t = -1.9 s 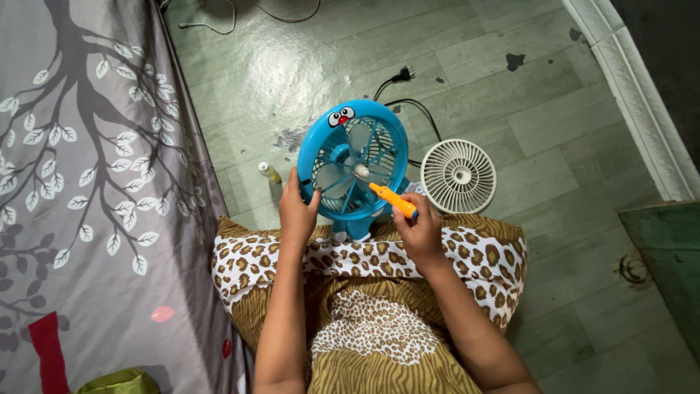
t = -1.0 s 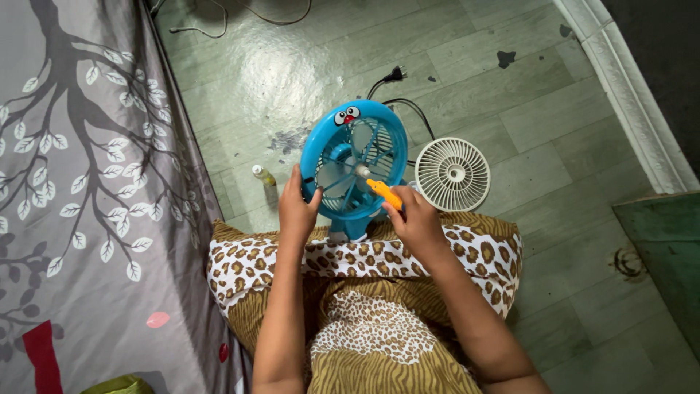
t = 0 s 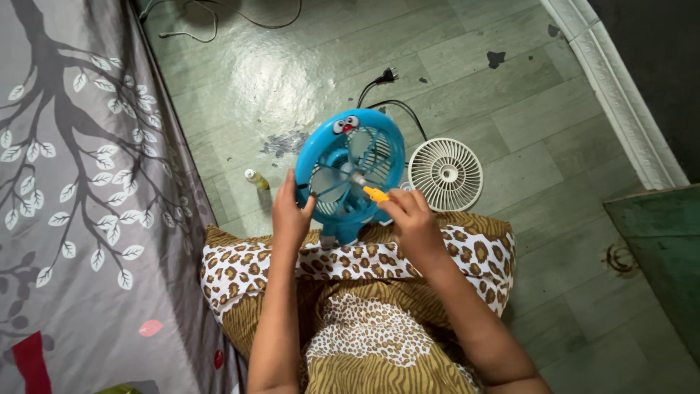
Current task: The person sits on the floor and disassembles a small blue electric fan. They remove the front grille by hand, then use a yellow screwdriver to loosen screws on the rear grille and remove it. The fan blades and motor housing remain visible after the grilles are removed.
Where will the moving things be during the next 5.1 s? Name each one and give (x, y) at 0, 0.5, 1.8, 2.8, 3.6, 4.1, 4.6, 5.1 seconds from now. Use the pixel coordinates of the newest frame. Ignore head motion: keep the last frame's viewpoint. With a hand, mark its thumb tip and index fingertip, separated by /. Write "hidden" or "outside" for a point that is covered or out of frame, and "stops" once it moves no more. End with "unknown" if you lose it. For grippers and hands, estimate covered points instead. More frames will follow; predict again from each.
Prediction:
yellow screwdriver: (375, 194) (383, 196) (379, 199) (388, 200) (389, 206) (392, 200) (384, 206) (393, 202)
left hand: (313, 194)/(290, 166) (316, 195)/(293, 167) (314, 196)/(290, 170) (319, 195)/(298, 167) (320, 195)/(301, 168) stops
right hand: (397, 219)/(383, 202) (391, 210)/(394, 190) (390, 205)/(399, 202) (385, 212)/(405, 199) (386, 214)/(402, 210) (391, 210)/(406, 204) (384, 216)/(393, 198) (394, 209)/(401, 206)

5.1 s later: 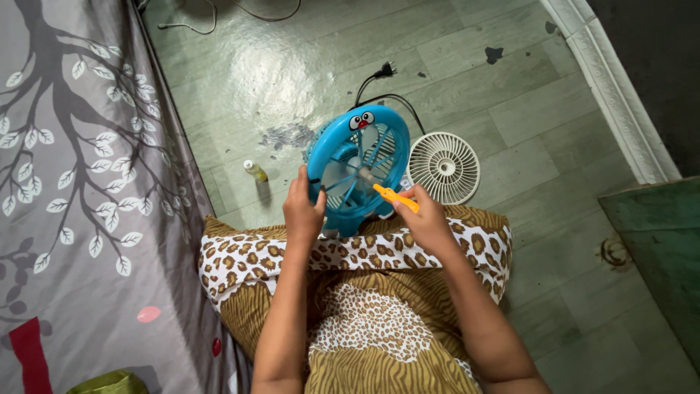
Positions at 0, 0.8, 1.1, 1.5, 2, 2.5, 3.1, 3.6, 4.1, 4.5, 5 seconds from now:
small blue electric fan: (358, 166) (343, 152) (362, 158) (358, 158) (358, 160) (360, 158) (351, 152) (352, 159) (352, 163) (360, 164) (365, 160)
yellow screwdriver: (394, 197) (400, 172) (411, 180) (391, 164) (387, 167) (398, 177) (400, 151) (387, 164) (389, 163) (393, 152) (400, 148)
left hand: (323, 190)/(304, 164) (316, 183)/(294, 162) (338, 190)/(320, 168) (337, 195)/(320, 171) (336, 198)/(320, 176) (339, 196)/(323, 173) (372, 211)/(351, 192) (354, 198)/(328, 156) (358, 205)/(334, 169) (360, 200)/(320, 162) (361, 195)/(329, 154)
right hand: (395, 204)/(401, 202) (393, 192)/(395, 174) (390, 178)/(390, 170) (380, 180)/(383, 149) (376, 177)/(385, 148) (380, 179)/(384, 173) (382, 160)/(381, 151) (369, 181)/(380, 159) (380, 176)/(383, 160) (383, 165)/(384, 152) (389, 164)/(388, 154)

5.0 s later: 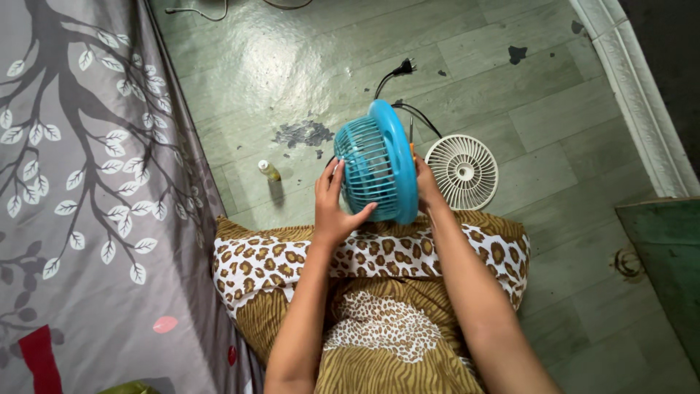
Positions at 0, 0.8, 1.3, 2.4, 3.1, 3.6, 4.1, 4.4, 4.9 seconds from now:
small blue electric fan: (376, 164) (351, 185) (366, 176) (388, 175) (350, 168) (350, 177) (373, 212) (369, 199) (357, 183)
yellow screwdriver: (412, 150) (392, 182) (405, 160) hidden (421, 169) (414, 181) (424, 182) (419, 165) (392, 195)
left hand: (373, 204)/(341, 161) (352, 225)/(311, 173) (376, 226)/(336, 175) (393, 226)/(359, 175) (365, 199)/(307, 170) (361, 205)/(302, 187) (357, 195)/(353, 176) (334, 191)/(333, 173) (311, 180)/(305, 175)
right hand: (400, 167)/(399, 156) (381, 184)/(381, 174) (399, 170)/(395, 163) (413, 159)/(404, 156) (404, 177)/(405, 167) (390, 199)/(397, 174) (411, 215)/(403, 188) (403, 179)/(405, 147) (389, 208)/(396, 184)

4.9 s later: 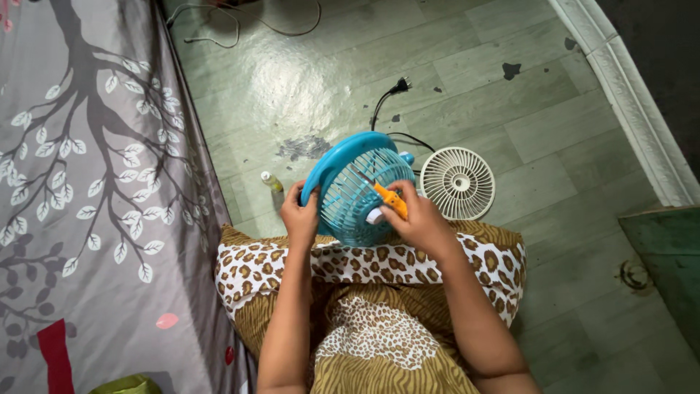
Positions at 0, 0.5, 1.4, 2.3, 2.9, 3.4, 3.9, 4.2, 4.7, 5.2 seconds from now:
yellow screwdriver: (388, 197) (374, 212) (378, 190) (373, 187) (355, 188) (350, 186) (367, 186) (364, 188) (360, 190) (367, 187)
left hand: (316, 186)/(311, 182) (317, 174)/(314, 170) (327, 161)/(325, 161) (328, 159)/(327, 160) (319, 167)/(315, 163) (320, 167)/(313, 165) (325, 166)/(314, 163) (313, 162)/(314, 163) (326, 166)/(317, 170) (322, 165)/(319, 169)
right hand: (385, 209)/(392, 188) (379, 226)/(383, 205) (383, 208)/(389, 191) (381, 209)/(385, 192) (363, 209)/(367, 195) (361, 204)/(356, 198) (364, 197)/(370, 183) (367, 204)/(373, 186) (372, 202)/(371, 188) (375, 203)/(381, 181)

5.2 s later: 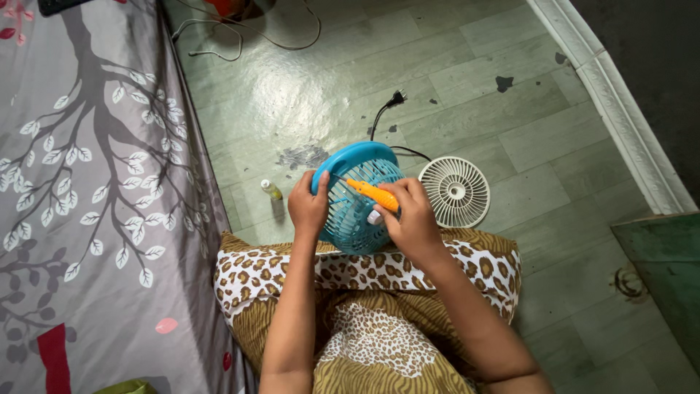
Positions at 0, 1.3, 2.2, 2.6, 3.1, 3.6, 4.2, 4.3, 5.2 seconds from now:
left hand: (325, 173)/(321, 178) (322, 171)/(317, 181) (337, 172)/(320, 178) (338, 173)/(321, 181) (337, 175)/(321, 179) (343, 175)/(324, 181) stops
right hand: (377, 207)/(382, 186) (374, 207)/(379, 200) (373, 209)/(380, 198) (370, 211)/(376, 194) (376, 211)/(376, 196) (371, 214)/(375, 195) (381, 209)/(386, 203) (380, 211)/(385, 200) (381, 216)/(391, 194)

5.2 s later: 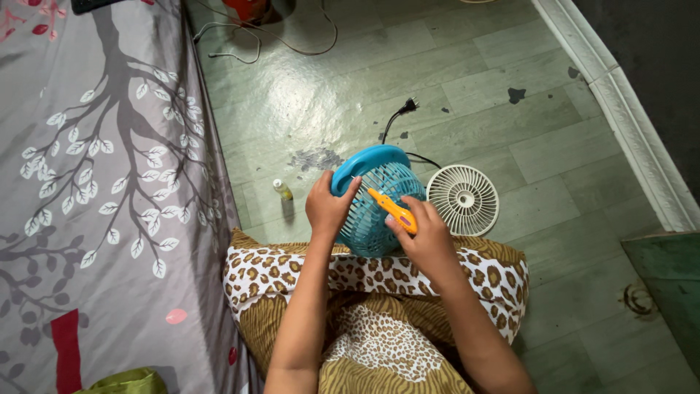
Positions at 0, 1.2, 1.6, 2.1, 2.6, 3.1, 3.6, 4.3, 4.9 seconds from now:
yellow screwdriver: (389, 207) (387, 200) (387, 203) (382, 202) (381, 202) (381, 202) (381, 201) (379, 203) (373, 202)
left hand: (360, 179)/(338, 181) (344, 181)/(334, 185) (342, 181)/(334, 187) (343, 181)/(335, 183) (342, 182)/(334, 181) (342, 182)/(334, 182) (340, 181)/(331, 186) (340, 182)/(330, 187) (332, 180)/(323, 186)
right hand: (393, 221)/(403, 200) (397, 215)/(401, 200) (391, 218)/(399, 198) (391, 222)/(393, 196) (387, 218)/(391, 203) (385, 218)/(389, 196) (386, 217)/(391, 191) (379, 220)/(390, 200) (379, 213)/(389, 202)

